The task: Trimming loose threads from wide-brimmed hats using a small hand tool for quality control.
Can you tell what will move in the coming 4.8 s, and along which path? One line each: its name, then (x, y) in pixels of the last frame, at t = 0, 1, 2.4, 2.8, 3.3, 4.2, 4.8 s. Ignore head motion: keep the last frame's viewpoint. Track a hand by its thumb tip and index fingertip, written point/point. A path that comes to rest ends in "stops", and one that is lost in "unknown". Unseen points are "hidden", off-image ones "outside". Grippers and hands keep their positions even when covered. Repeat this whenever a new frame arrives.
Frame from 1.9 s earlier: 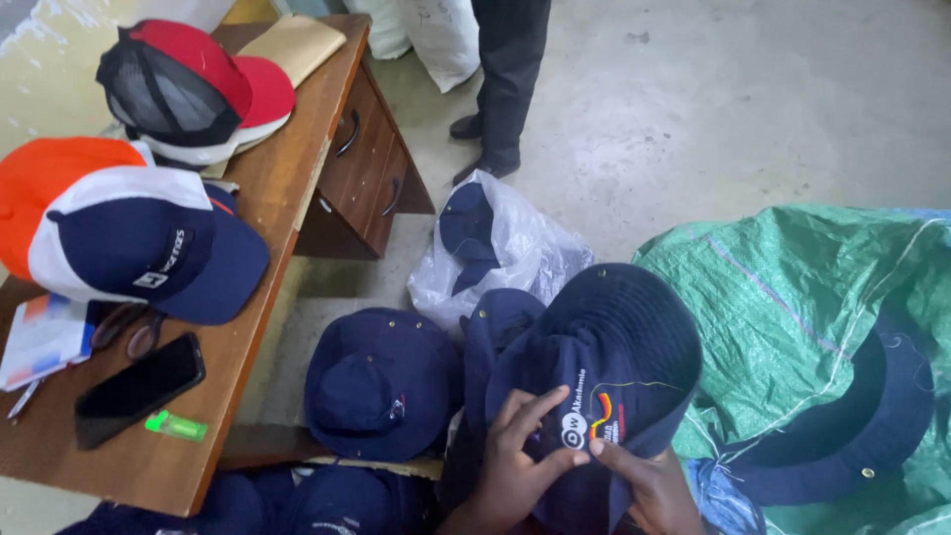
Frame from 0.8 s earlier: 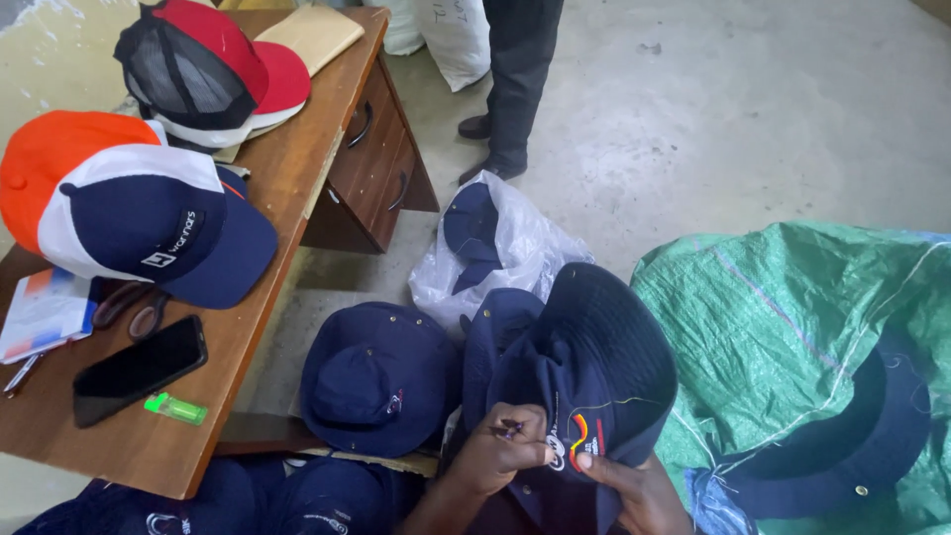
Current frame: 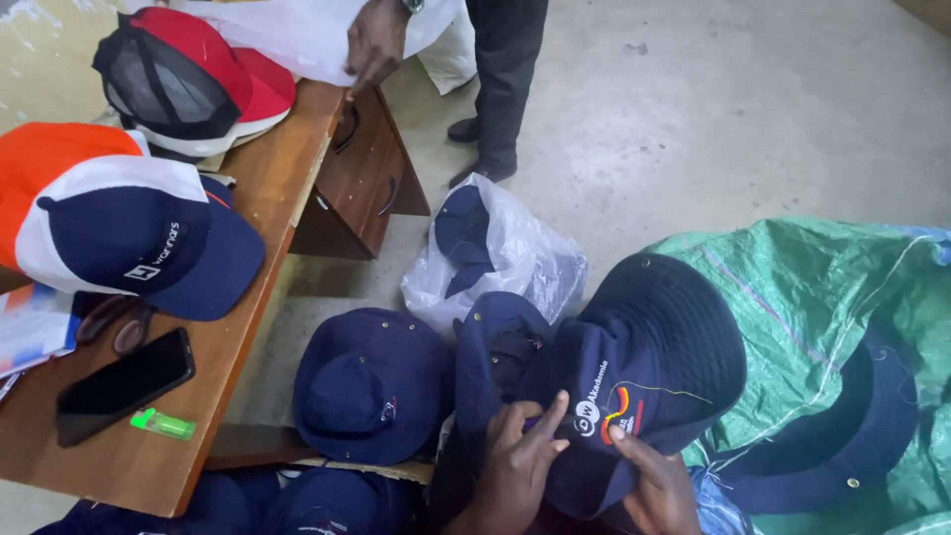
small purple thread snips: (532, 424) (567, 433) (567, 438) (568, 434) (566, 433) stops
left hand: (560, 440)/(559, 393) (574, 440)/(569, 407) (580, 448)/(568, 408) (573, 441)/(563, 405) (570, 439)/(562, 406) (565, 432)/(560, 403) (564, 433)/(563, 403)
right hand: (612, 430)/(614, 385) (610, 437)/(612, 393) (602, 453)/(611, 418) (607, 441)/(612, 396) (609, 438)/(609, 402) (608, 443)/(622, 398) (611, 443)/(614, 404)

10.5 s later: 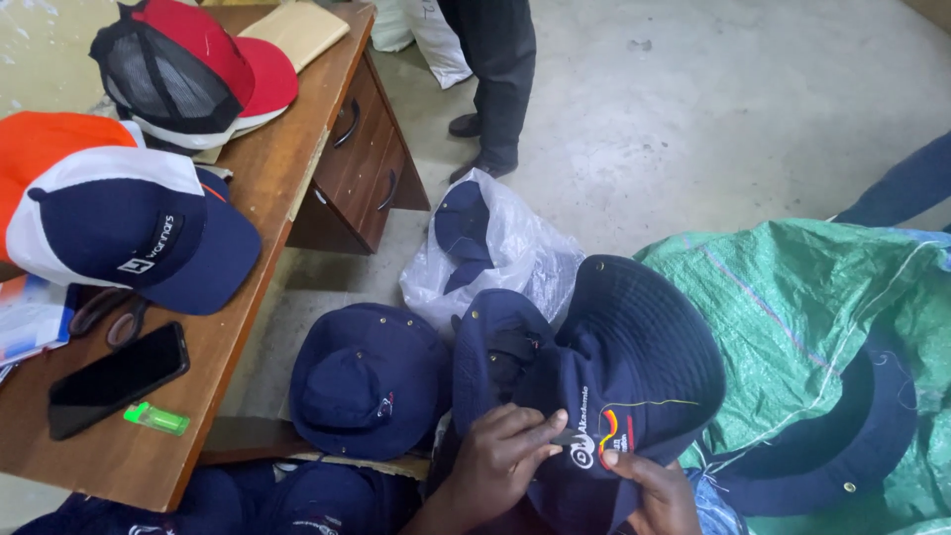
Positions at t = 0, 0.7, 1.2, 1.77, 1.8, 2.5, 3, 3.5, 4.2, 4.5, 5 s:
left hand: (555, 445)/(564, 416) (554, 441)/(563, 416) (553, 443)/(564, 417) (562, 439)/(567, 415) (562, 440)/(568, 415) (568, 448)/(565, 411) (578, 455)/(571, 424) (580, 450)/(573, 423) stops
right hand: (602, 455)/(599, 416) (603, 453)/(600, 411) (600, 453)/(594, 413) (604, 450)/(608, 409) (605, 451)/(608, 409) (611, 459)/(608, 430) (614, 466)/(614, 437) (613, 448)/(609, 404) (605, 439)/(602, 393) stops

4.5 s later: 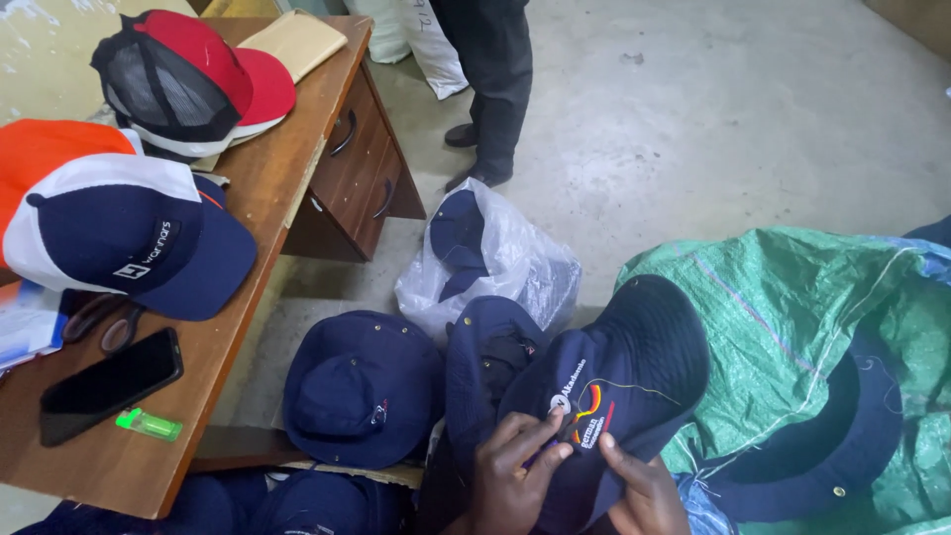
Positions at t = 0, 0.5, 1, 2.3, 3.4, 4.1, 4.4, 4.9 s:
small purple thread snips: (560, 435) (565, 439) (548, 469) (559, 433) stops
right hand: (598, 438)/(588, 397) (597, 444)/(591, 399) (598, 446)/(597, 403) (603, 443)/(581, 419) stops

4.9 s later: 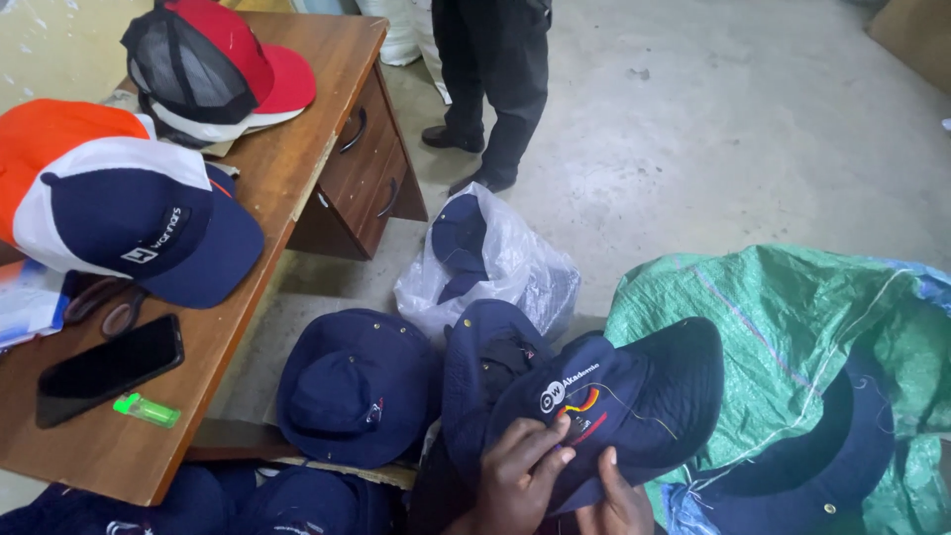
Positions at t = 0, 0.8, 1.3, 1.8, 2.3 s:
small purple thread snips: (569, 435) (507, 422) (566, 440) (567, 435) (575, 437)
left hand: (566, 445)/(567, 425) (523, 411)/(532, 381) (575, 444)/(563, 394) (568, 433)/(564, 399) (570, 434)/(570, 403)
right hand: (611, 451)/(583, 428) (580, 464)/(589, 420) (580, 452)/(592, 408) (580, 462)/(594, 412) (581, 468)/(594, 423)

